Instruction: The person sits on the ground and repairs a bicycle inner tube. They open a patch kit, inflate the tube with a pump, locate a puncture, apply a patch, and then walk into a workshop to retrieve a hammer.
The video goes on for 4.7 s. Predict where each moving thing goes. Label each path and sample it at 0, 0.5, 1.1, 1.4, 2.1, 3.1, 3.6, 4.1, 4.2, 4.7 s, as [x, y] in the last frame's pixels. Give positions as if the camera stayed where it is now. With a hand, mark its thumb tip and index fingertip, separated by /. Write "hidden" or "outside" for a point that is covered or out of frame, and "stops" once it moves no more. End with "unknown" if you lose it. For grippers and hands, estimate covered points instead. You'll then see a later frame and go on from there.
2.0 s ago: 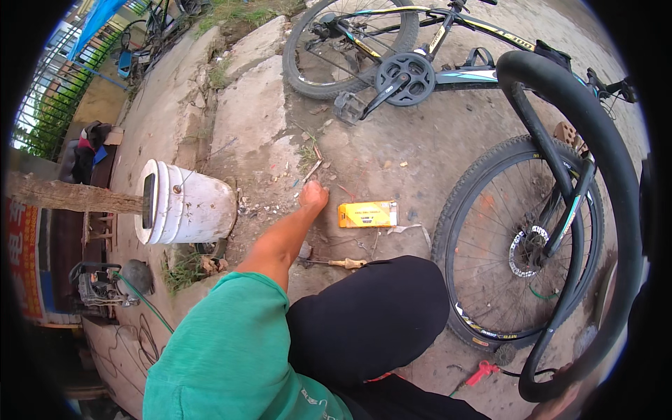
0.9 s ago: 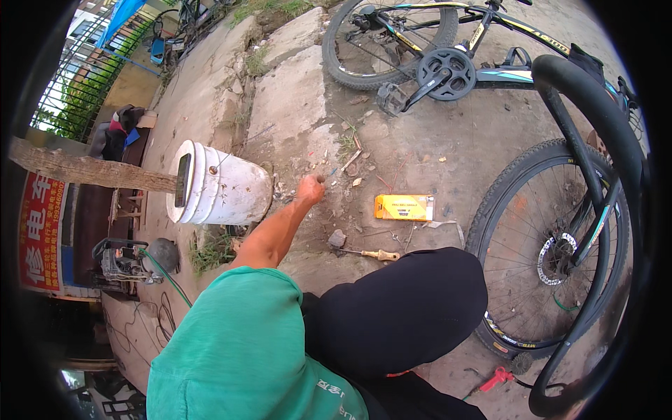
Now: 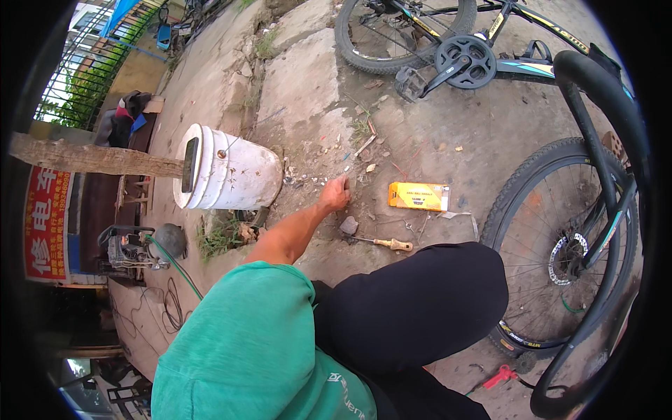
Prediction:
black bicycle inner tube: [633, 142] [633, 144] [634, 144] [633, 144] [639, 204] [615, 296] [610, 296] [604, 289] [606, 290] [594, 285]
left hand: [347, 190]/[344, 188] [327, 201]/[326, 199] [331, 199]/[329, 198] [331, 197]/[328, 194] [350, 198]/[349, 186] [419, 270]/[427, 267] [413, 252]/[419, 249] [438, 242]/[440, 236] [442, 239]/[445, 232] [457, 230]/[459, 224]
right hand: [579, 390]/[579, 387] [581, 396]/[581, 385] [581, 394]/[581, 382] [582, 394]/[582, 380] [571, 411]/[575, 392] [568, 403]/[577, 377] [565, 404]/[578, 378] [566, 404]/[576, 377] [566, 404]/[575, 379] [566, 397]/[576, 374]

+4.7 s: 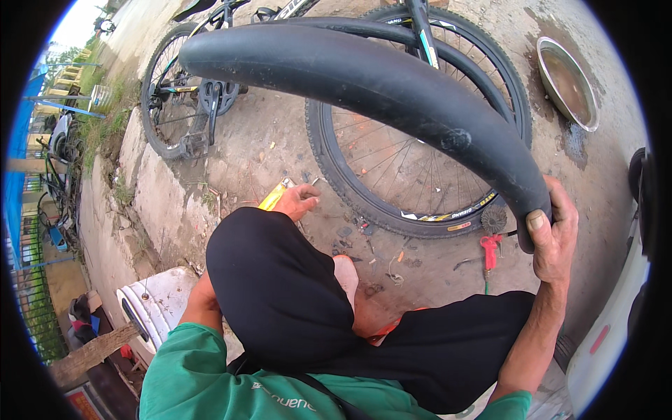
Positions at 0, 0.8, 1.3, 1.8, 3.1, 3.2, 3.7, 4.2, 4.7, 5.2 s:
black bicycle inner tube: [420, 110] [501, 137] [501, 131] [498, 123] [499, 138] [491, 136] [462, 135] [459, 169] stops
left hand: [316, 200]/[318, 194] [498, 142]/[490, 130] [475, 119]/[475, 104] [467, 110]/[479, 114] [492, 171]/[474, 110] [481, 156]/[461, 97] [468, 137]/[455, 84] [456, 140]/[456, 96] [460, 131]/[461, 90] [460, 137]/[457, 93]
right hand: [530, 216]/[528, 182] [520, 221]/[512, 191] [529, 228]/[516, 200] [529, 219]/[515, 197] [551, 201]/[517, 185] [548, 198]/[516, 188] [600, 193]/[575, 180] [504, 325]/[498, 323] [458, 352]/[459, 352] [460, 344]/[462, 345]

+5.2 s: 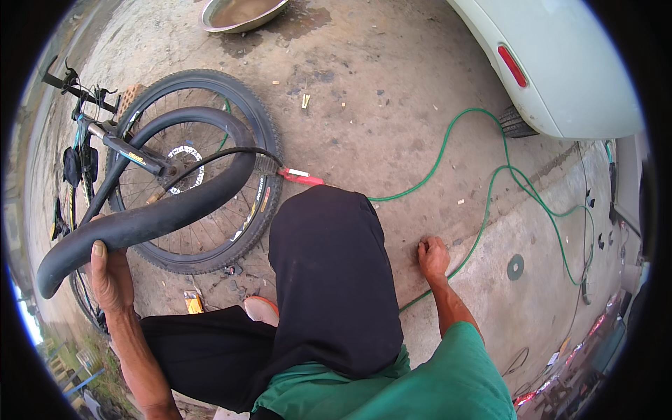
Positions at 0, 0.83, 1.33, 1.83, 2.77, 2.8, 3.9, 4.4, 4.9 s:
black bicycle inner tube: [136, 227] [134, 230] [128, 234] [119, 234] [129, 248] [128, 248] [109, 247] [109, 256] [88, 249]
small pale wood sliver: hidden hidden hidden hidden [442, 113] [442, 113] [333, 116] [315, 111] [131, 146]
left hand: [95, 245]/[96, 217] [96, 249]/[95, 220] [100, 252]/[99, 222] [96, 251]/[94, 221] [100, 266]/[99, 232] [100, 266]/[98, 232] [112, 259]/[111, 227] [119, 268]/[115, 233] [130, 245]/[127, 218]
right hand: [422, 244]/[425, 242] [436, 223]/[440, 227] [459, 203]/[465, 202] [440, 190]/[446, 195] [440, 120]/[445, 114] [440, 119]/[445, 113] [340, 113]/[333, 112] [318, 114]/[315, 112] [135, 146]/[129, 145]

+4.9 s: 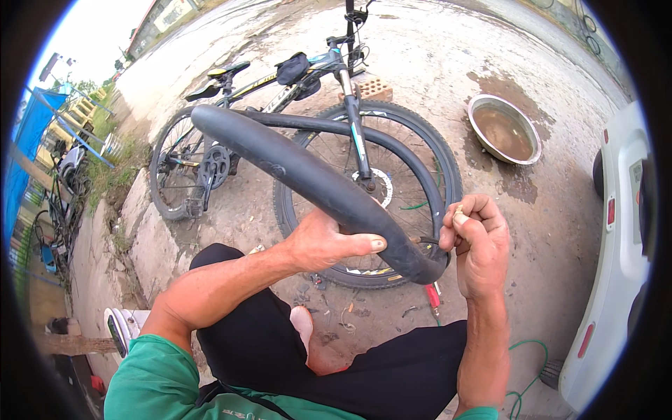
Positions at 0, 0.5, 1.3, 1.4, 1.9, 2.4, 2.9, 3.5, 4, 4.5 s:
black bicycle inner tube: [320, 186] [315, 166] [327, 145] [326, 146] [325, 150] [327, 150] [329, 153] [324, 166] [324, 152] [334, 137]
small pale wood sliver: [458, 211] [410, 235] [403, 229] [401, 229] [395, 229] [394, 227] [405, 225] [418, 223] hidden hidden
left hand: [379, 247]/[383, 220] [375, 217]/[381, 215] [391, 190]/[394, 206] [392, 190]/[396, 208] [393, 196]/[394, 212] [397, 202]/[393, 215] [399, 207]/[395, 217] [396, 203]/[397, 217] [405, 205]/[405, 218] [303, 235]/[312, 234]
right hand: [461, 217]/[458, 210] [409, 245]/[411, 228] [407, 240]/[413, 230] [405, 239]/[411, 229] [401, 238]/[403, 227] [402, 235]/[403, 227] [401, 235]/[403, 227] [422, 229]/[424, 223] [442, 223]/[445, 208] [406, 227]/[427, 203]

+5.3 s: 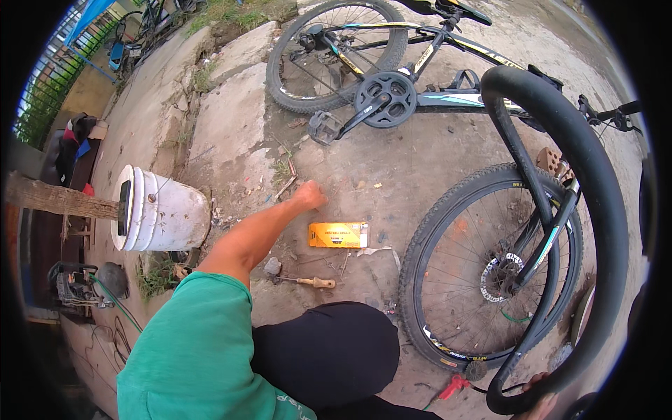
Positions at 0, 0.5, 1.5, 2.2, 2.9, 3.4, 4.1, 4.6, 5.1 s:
black bicycle inner tube: [596, 178] [585, 164] [568, 168] [560, 210] [518, 331] [526, 363] [535, 386] [534, 378] [524, 377]
left hand: [323, 200]/[319, 198] [309, 197]/[309, 194] [326, 201]/[324, 197] [313, 205]/[315, 202] outside outside outside outside outside
right hand: [550, 392]/[546, 373] [551, 383]/[543, 366] [540, 383]/[539, 361] [531, 391]/[532, 365] outside/[507, 395] outside outside outside outside

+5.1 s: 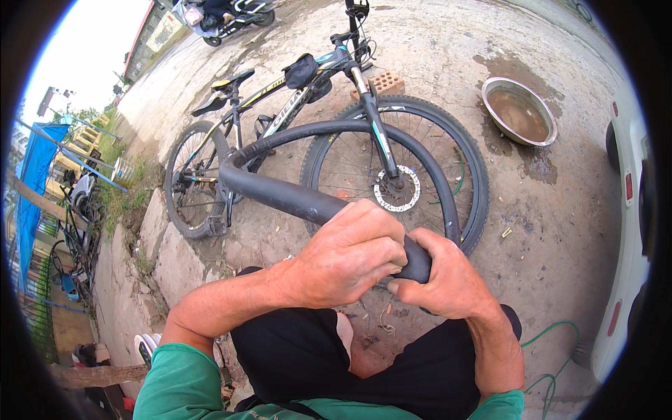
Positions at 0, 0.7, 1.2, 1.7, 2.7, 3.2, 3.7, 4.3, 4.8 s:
black bicycle inner tube: [310, 205] [300, 211] [297, 209] [301, 210] [301, 210] [303, 214] [302, 223] [300, 226] [297, 236]
left hand: [387, 269]/[395, 261] [386, 271]/[391, 260] [383, 273]/[387, 261] [387, 278]/[392, 264] [386, 279]/[389, 264] [384, 274]/[394, 265] [381, 281]/[388, 275] [380, 268]/[389, 262] [375, 272]/[386, 253]
right hand: [395, 287]/[407, 261] [391, 292]/[398, 261] [391, 289]/[397, 259] [395, 288]/[400, 259] [395, 289]/[398, 261] [397, 292]/[400, 267] [393, 299]/[400, 274] [390, 292]/[396, 268] [385, 297]/[391, 272]

